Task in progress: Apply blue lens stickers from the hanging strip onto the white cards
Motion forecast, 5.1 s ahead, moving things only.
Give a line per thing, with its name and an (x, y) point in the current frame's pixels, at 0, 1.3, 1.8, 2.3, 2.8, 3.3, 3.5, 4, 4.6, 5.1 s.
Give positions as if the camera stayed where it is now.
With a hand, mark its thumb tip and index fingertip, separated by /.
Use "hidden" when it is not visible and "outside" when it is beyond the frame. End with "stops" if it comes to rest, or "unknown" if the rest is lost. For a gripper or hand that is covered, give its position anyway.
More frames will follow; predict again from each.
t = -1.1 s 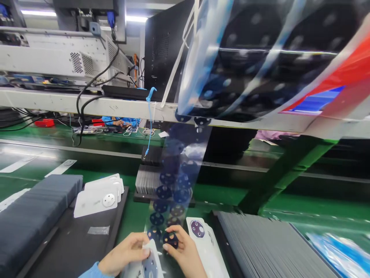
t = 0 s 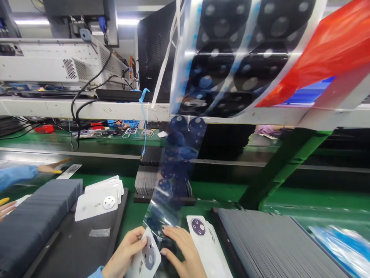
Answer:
white phone-back card: (143, 261) (161, 256) (164, 258) (164, 259) (164, 260) (164, 260) (162, 259) (163, 262) (163, 258) (162, 258)
round blue lens sticker: (168, 247) (161, 241) (164, 245) (165, 245) (165, 246) (165, 246) (162, 244) (163, 249) (163, 252) (163, 244)
clear strip of blue lens stickers: (173, 181) (175, 174) stops
left hand: (149, 236)/(150, 243) (155, 240)/(157, 235) (158, 246)/(162, 235) (159, 247)/(165, 238) (158, 247)/(164, 235) (160, 248)/(163, 237) (160, 246)/(161, 241) (163, 250)/(155, 248) (164, 253)/(158, 245) (158, 246)/(160, 240)
right hand: (164, 248)/(164, 232) (167, 242)/(169, 234) (165, 243)/(168, 240) (165, 243)/(170, 237) (166, 242)/(170, 236) (165, 243)/(167, 238) (165, 246)/(163, 238) (161, 244)/(165, 240) (168, 238)/(165, 240) (163, 241)/(162, 237)

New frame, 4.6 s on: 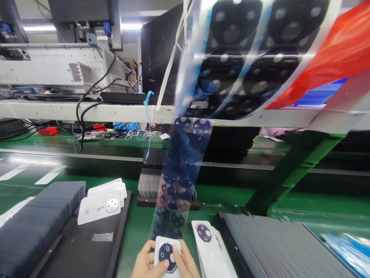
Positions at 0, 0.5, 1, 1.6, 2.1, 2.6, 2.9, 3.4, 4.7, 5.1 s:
white phone-back card: (168, 264) (166, 266) (214, 255) stops
white phone-back card: (99, 208) (99, 208) (99, 208) (102, 207) (124, 224) (150, 241) (149, 238) (143, 234) (162, 258) (162, 260)
round blue lens sticker: (168, 257) (168, 248) (213, 245) stops
round blue lens sticker: hidden hidden hidden hidden hidden hidden hidden (159, 238) (162, 252) (162, 251)
left hand: (169, 258)/(162, 249) (162, 250)/(164, 244) (110, 211)/(113, 201) (99, 213)/(101, 199) (120, 213)/(128, 213) (152, 234)/(155, 236) (148, 233)/(156, 235) (144, 228)/(149, 227) (157, 256)/(159, 233) (157, 257)/(160, 236)
right hand: (173, 243)/(169, 244) (168, 246)/(167, 241) (211, 230)/(213, 229) unknown

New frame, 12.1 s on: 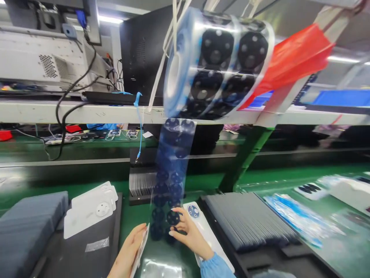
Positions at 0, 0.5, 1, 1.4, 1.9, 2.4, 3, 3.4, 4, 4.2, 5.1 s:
white phone-back card: (140, 251) (141, 261) (148, 258) (145, 261) (174, 263) (176, 264) (175, 264) (175, 263) (177, 264) (176, 265) (171, 264)
round blue lens sticker: hidden (170, 233) (176, 232) (181, 228) (172, 235) (170, 239) (169, 239) (169, 239) (170, 239) (169, 240) (166, 235)
clear strip of blue lens stickers: (171, 179) (168, 180) (179, 177) (183, 171) stops
left hand: (147, 230)/(148, 225) (153, 234)/(154, 238) (156, 220)/(156, 226) (144, 221)/(146, 232) (163, 233)/(165, 238) (162, 235)/(167, 234) (162, 236)/(167, 233) (163, 235)/(168, 232) (172, 239)/(167, 238) (176, 243)/(167, 238) (168, 236)/(166, 235)
right hand: (172, 231)/(174, 211) (167, 238)/(166, 226) (181, 232)/(177, 235) (186, 227)/(189, 225) (177, 233)/(181, 231) (172, 238)/(177, 237) (172, 237)/(177, 237) (171, 237)/(176, 237) (173, 236)/(182, 218) (173, 235)/(173, 229) (172, 243)/(165, 229)

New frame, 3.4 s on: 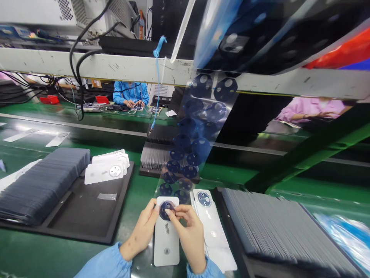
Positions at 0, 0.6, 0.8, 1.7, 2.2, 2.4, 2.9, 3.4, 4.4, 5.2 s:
white phone-back card: (167, 232) (169, 233) (168, 233) (163, 231) (209, 226) (210, 221) (212, 222) (218, 236) stops
white phone-back card: (104, 172) (104, 172) (104, 172) (104, 172) (104, 172) (105, 171) (111, 176) (146, 218) (144, 211) (164, 228)
round blue lens sticker: (167, 211) (168, 211) (167, 211) (165, 206) (205, 204) (209, 208) (204, 207) (210, 211) stops
round blue lens sticker: hidden hidden hidden hidden hidden hidden hidden (164, 207) (170, 212) (166, 209)
clear strip of blue lens stickers: (192, 141) (192, 141) (192, 141) (192, 141) (192, 141) (192, 141) (192, 141) (197, 153) (196, 141) (196, 141)
left hand: (160, 205)/(167, 205) (168, 212)/(165, 209) (172, 217)/(165, 209) (166, 208)/(164, 206) (113, 174)/(111, 168) (110, 179)/(108, 163) (110, 166)/(110, 166) (154, 193)/(157, 197) (143, 190)/(142, 195) (160, 209)/(164, 201)
right hand: (168, 210)/(174, 211) (171, 210)/(185, 197) (171, 209)/(173, 203) (167, 215)/(165, 202) (212, 198)/(214, 194) (213, 201)/(221, 192) (199, 203)/(202, 193) (166, 210)/(164, 193) (169, 211)/(171, 212) (166, 208)/(169, 214)

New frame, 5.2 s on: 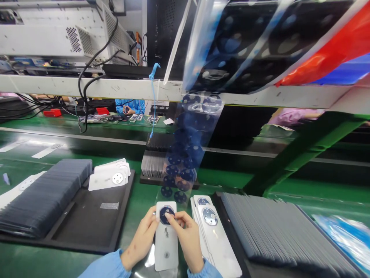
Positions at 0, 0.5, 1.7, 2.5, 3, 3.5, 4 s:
white phone-back card: (166, 236) (166, 236) (166, 236) (167, 235) (171, 246) (170, 245) (169, 248)
round blue lens sticker: (167, 215) (167, 215) (167, 215) (164, 212) (171, 221) stops
left hand: (161, 215)/(166, 207) (162, 215)/(166, 206) (163, 217)/(166, 209) (162, 214)/(161, 207) (171, 227)/(170, 215) (171, 230)/(171, 214) (171, 233)/(171, 215)
right hand: (168, 214)/(171, 221) (168, 215)/(171, 221) (167, 215)/(171, 221) (165, 217)/(165, 210) (173, 210)/(170, 215) (166, 220)/(168, 214) (168, 227)/(171, 219)

